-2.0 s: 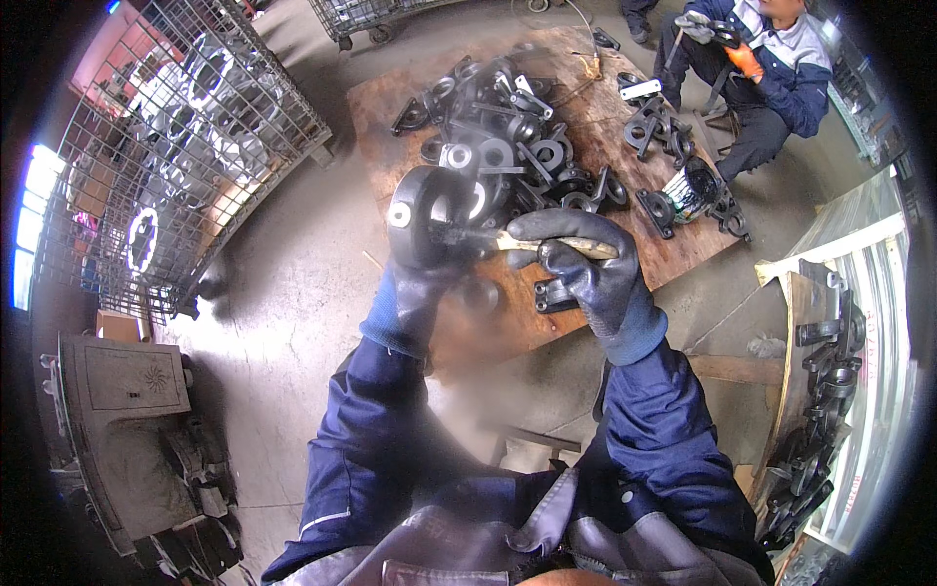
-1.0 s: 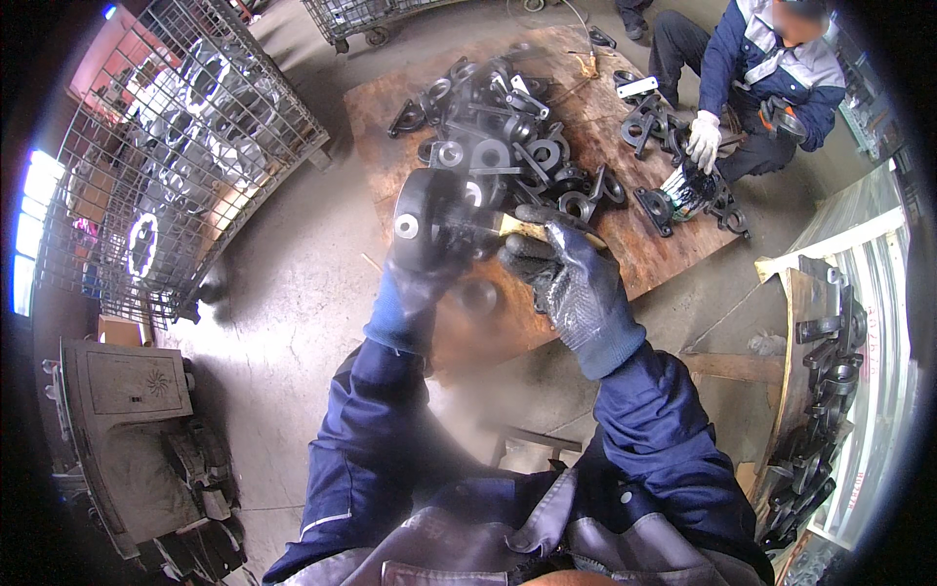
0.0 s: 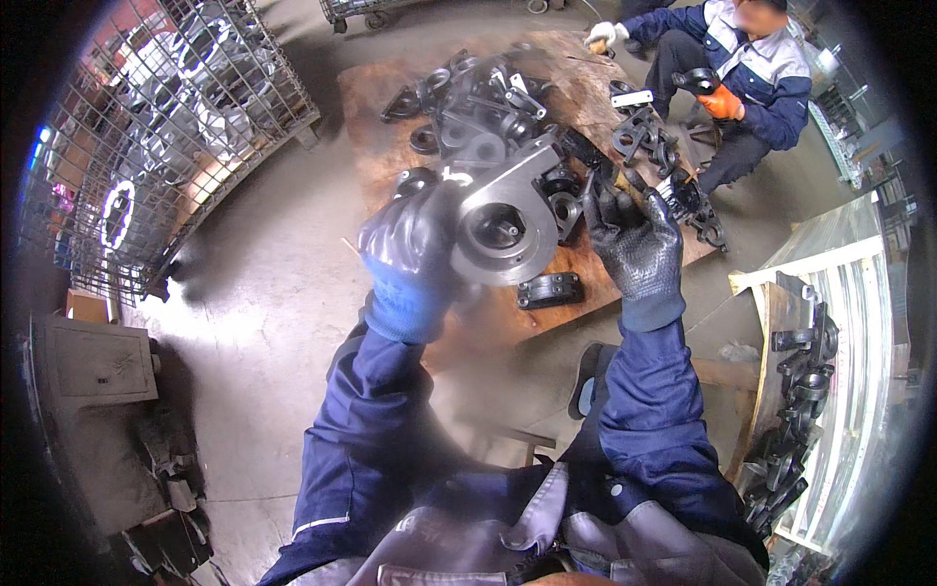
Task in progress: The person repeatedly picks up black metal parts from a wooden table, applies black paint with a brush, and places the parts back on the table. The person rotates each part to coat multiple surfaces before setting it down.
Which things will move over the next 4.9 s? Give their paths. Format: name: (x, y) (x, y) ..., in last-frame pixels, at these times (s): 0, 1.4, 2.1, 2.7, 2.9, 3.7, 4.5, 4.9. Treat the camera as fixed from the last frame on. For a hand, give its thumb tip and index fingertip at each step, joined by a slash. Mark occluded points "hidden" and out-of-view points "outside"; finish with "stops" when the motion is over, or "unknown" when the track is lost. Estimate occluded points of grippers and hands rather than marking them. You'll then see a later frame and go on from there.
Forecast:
paint brush with wooden handle: (615, 173) (705, 205) hidden hidden hidden (719, 238) (737, 242) (696, 202)
black metal bearing housing: (502, 224) (515, 251) (799, 352) (829, 373) hidden hidden hidden hidden
black metal bearing housing: hidden hidden hidden hidden hidden (557, 210) (565, 225) (569, 234)
left hand: (465, 228)/(461, 180) (517, 291)/(514, 236) (771, 391)/(778, 366) (805, 399)/(807, 393) (806, 416)/(809, 403) (559, 240)/(542, 232) (569, 244)/(563, 235) (574, 242)/(579, 231)
right hand: (650, 194)/(627, 176) (731, 230)/(723, 216) (728, 229)/(722, 215) (745, 257)/(741, 243) (747, 273)/(744, 258) (742, 260)/(729, 243) (757, 261)/(749, 252) (696, 198)/(696, 192)

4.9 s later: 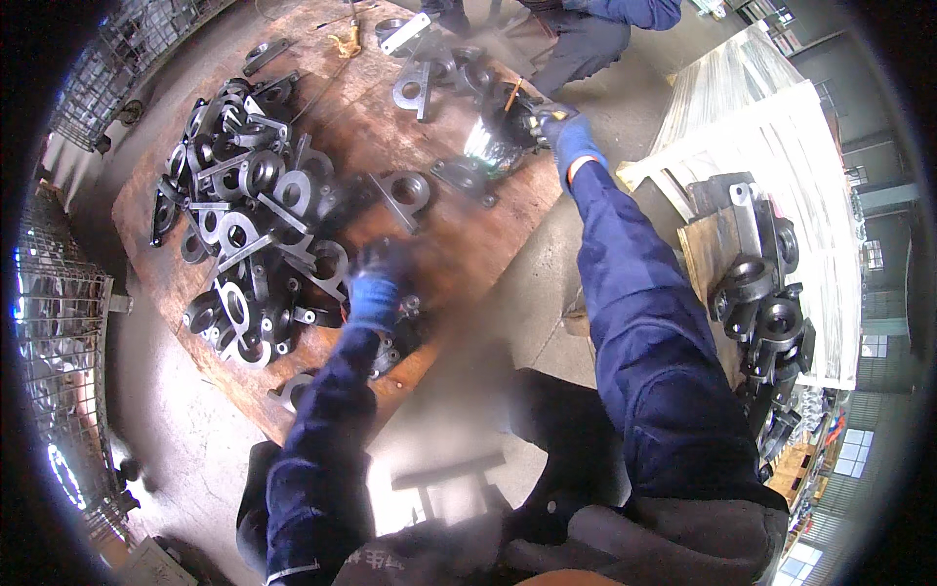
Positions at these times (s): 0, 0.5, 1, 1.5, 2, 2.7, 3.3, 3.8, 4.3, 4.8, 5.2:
paint brush with wooden handle: (536, 120) (540, 125) (539, 147) (409, 254) (227, 505) (215, 531) (211, 537) (208, 537) (209, 527) (208, 521) (211, 540)
black metal bearing housing: (387, 255) (387, 265) (252, 265) (167, 425) (150, 497) (159, 464) (154, 469) (154, 464) (152, 456) (163, 445) (162, 435)
left hand: (397, 262)/(397, 244) (399, 258)/(398, 269) (278, 320)/(281, 288) (218, 449)/(202, 422) (166, 480)/(117, 467) (198, 467)/(149, 440) (197, 478)/(141, 444) (188, 470)/(159, 444) (191, 460)/(174, 439) (210, 455)/(181, 425) (192, 428)/(153, 408)
right hand: (534, 116)/(531, 107) (547, 131)/(538, 125) (568, 137)/(555, 138) (508, 260)/(438, 233) (254, 531)/(233, 479) (229, 530)/(205, 508) (248, 546)/(210, 535) (256, 548)/(212, 545) (245, 541)/(214, 511) (229, 526)/(198, 494) (238, 561)/(204, 512)

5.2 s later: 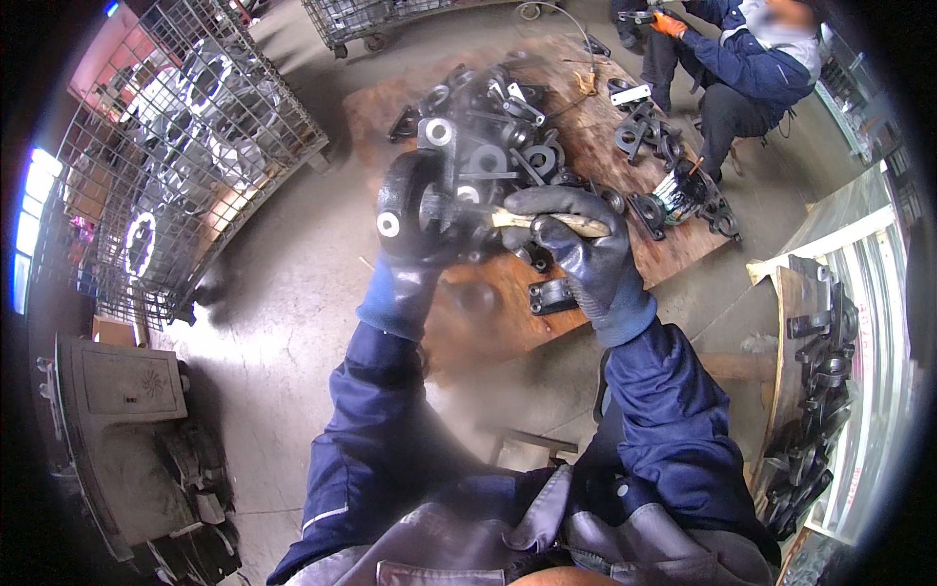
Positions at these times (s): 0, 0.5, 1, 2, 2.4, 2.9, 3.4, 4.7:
paint brush with wooden handle: (511, 218) (517, 211) (516, 214) (513, 223) (565, 209) (638, 176) (608, 153) (581, 149)
black metal bearing housing: (419, 204) (424, 206) (418, 202) (431, 205) (442, 194) (447, 198) (448, 201) (517, 191)
left hand: (452, 214)/(437, 181) (455, 219)/(440, 186) (457, 222)/(437, 183) (472, 229)/(448, 178) (454, 217)/(432, 194) (398, 206)/(383, 162) (426, 215)/(406, 183) (473, 200)/(467, 173)
right hand: (549, 221)/(522, 204) (543, 219)/(518, 198) (557, 211)/(527, 202) (544, 224)/(523, 211) (604, 201)/(576, 196) (666, 180)/(647, 174) (658, 178)/(630, 149) (511, 198)/(557, 138)

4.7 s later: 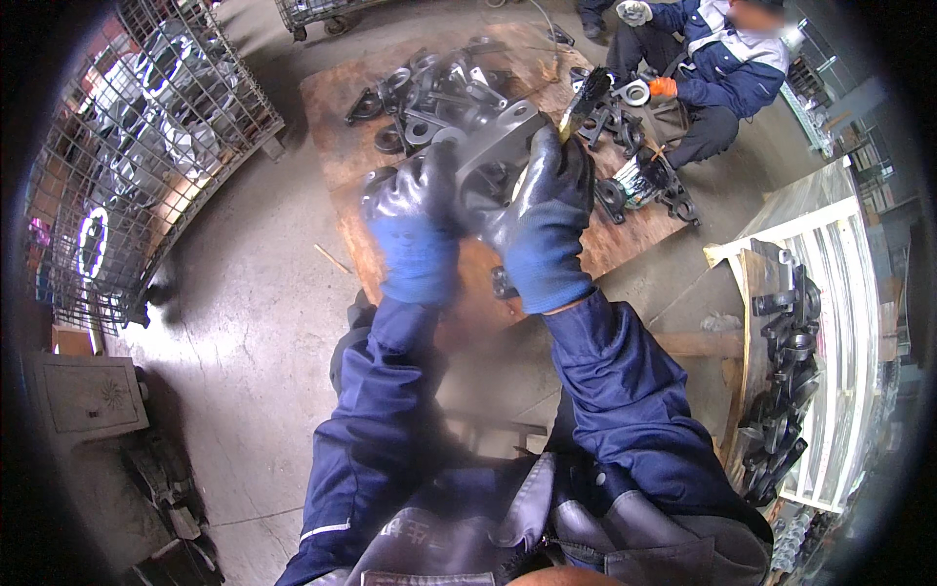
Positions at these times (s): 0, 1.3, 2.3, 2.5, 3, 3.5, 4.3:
paint brush with wooden handle: (564, 129) (581, 134) (615, 161) (629, 139) (622, 138) (650, 142) (674, 163)
black metal bearing housing: (495, 170) (471, 170) (420, 147) (359, 157) (292, 180) (331, 194) (405, 334)
left hand: (447, 179)/(443, 150) (436, 177)/(422, 134) (441, 193)/(427, 161) (399, 196)/(428, 170) (315, 242)/(341, 231) (375, 237)/(401, 203) (378, 398)/(374, 400)
right hand: (488, 177)/(542, 117) (471, 201)/(555, 121) (594, 168)/(611, 124) (641, 167)/(635, 136) (646, 158)/(641, 135) (681, 154)/(651, 133) (708, 184)/(687, 165)

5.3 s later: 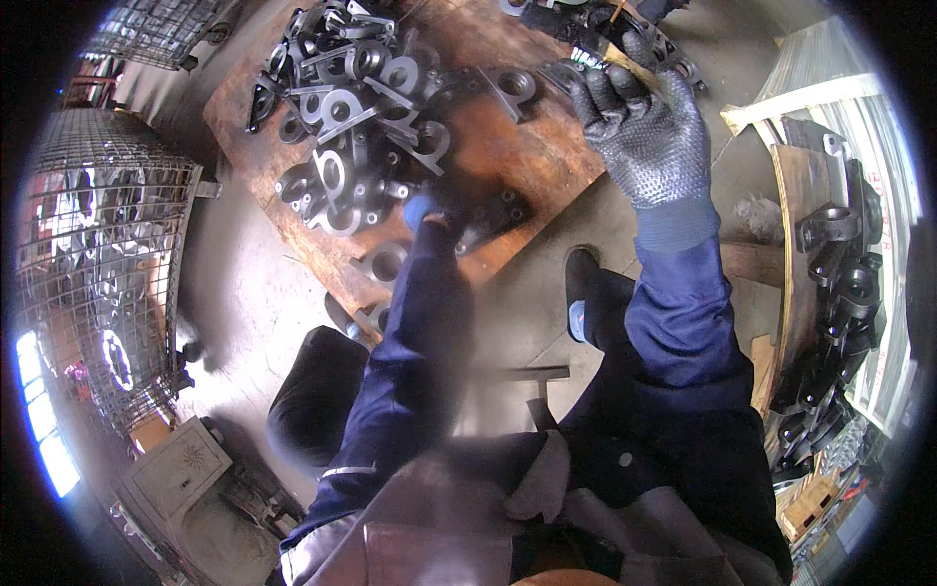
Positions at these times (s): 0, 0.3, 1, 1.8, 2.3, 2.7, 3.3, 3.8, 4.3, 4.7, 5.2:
paint brush with wooden handle: (609, 53) (554, 54) (356, 108) (299, 281) (225, 375) (237, 337) (219, 378) (227, 368) (227, 327) (229, 359) (230, 347)
black metal bearing housing: (447, 198) (420, 220) (389, 283) (201, 328) (231, 286) (225, 296) (231, 286) (220, 301) (226, 295) (236, 285) (235, 287)
left hand: (451, 200)/(441, 187) (440, 243)/(442, 228) (462, 314)/(454, 261) (222, 311)/(178, 295) (266, 297)/(223, 259) (268, 299)/(213, 267) (266, 298)/(237, 267) (243, 306)/(228, 283) (257, 306)/(254, 283) (269, 297)/(262, 274) (267, 296)/(259, 275)
right hand: (669, 75)/(633, 50) (610, 64)/(569, 44) (426, 81)/(356, 76) (309, 269)/(311, 241) (244, 381)/(227, 356) (253, 326)/(238, 314) (246, 402)/(222, 370) (268, 389)/(229, 383) (242, 324)/(232, 302) (237, 364)/(230, 340) (245, 364)/(237, 322)

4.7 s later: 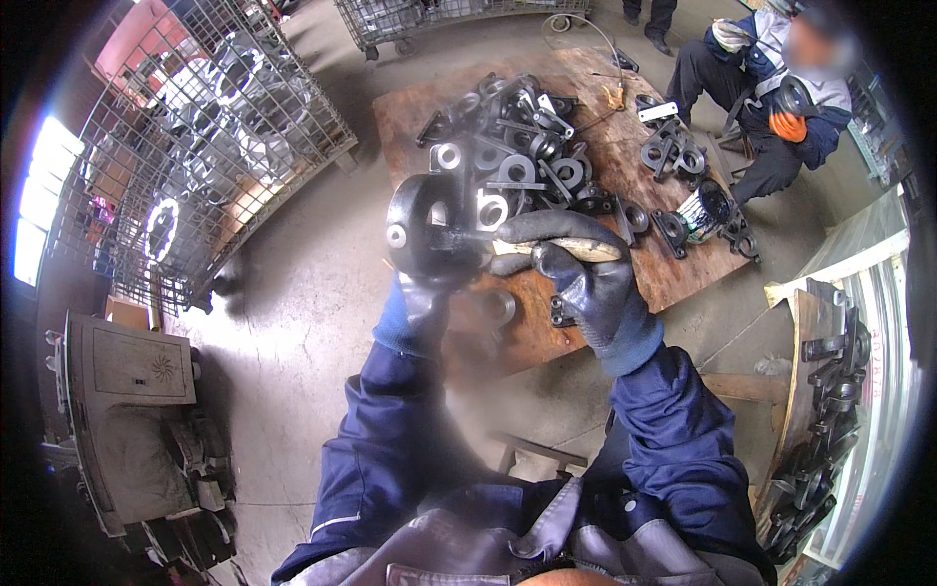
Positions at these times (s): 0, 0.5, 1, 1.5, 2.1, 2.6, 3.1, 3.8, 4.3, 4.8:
paint brush with wooden handle: (509, 245) (524, 237) (521, 238) (525, 234) (528, 235) (515, 231) (597, 184) (569, 189) (582, 199) (611, 236)
black metal bearing housing: (435, 229) (436, 229) (430, 227) (438, 226) (447, 227) (418, 224) (473, 232) (581, 299) (585, 312) (471, 218)
left hand: (462, 253)/(461, 236) (463, 251)/(461, 234) (464, 237)/(448, 204) (477, 260)/(465, 226) (469, 234)/(452, 186) (461, 210)/(443, 175) (485, 246)/(464, 213) (545, 313)/(539, 273) (553, 348)/(545, 316) (445, 264)/(429, 249)
right hand: (538, 245)/(510, 236) (557, 245)/(530, 229) (548, 243)/(526, 226) (551, 238)/(528, 224) (574, 228)/(543, 213) (544, 225)/(502, 212) (621, 193)/(585, 178) (607, 195)/(571, 192) (626, 216)/(591, 194) (652, 233)/(619, 215)

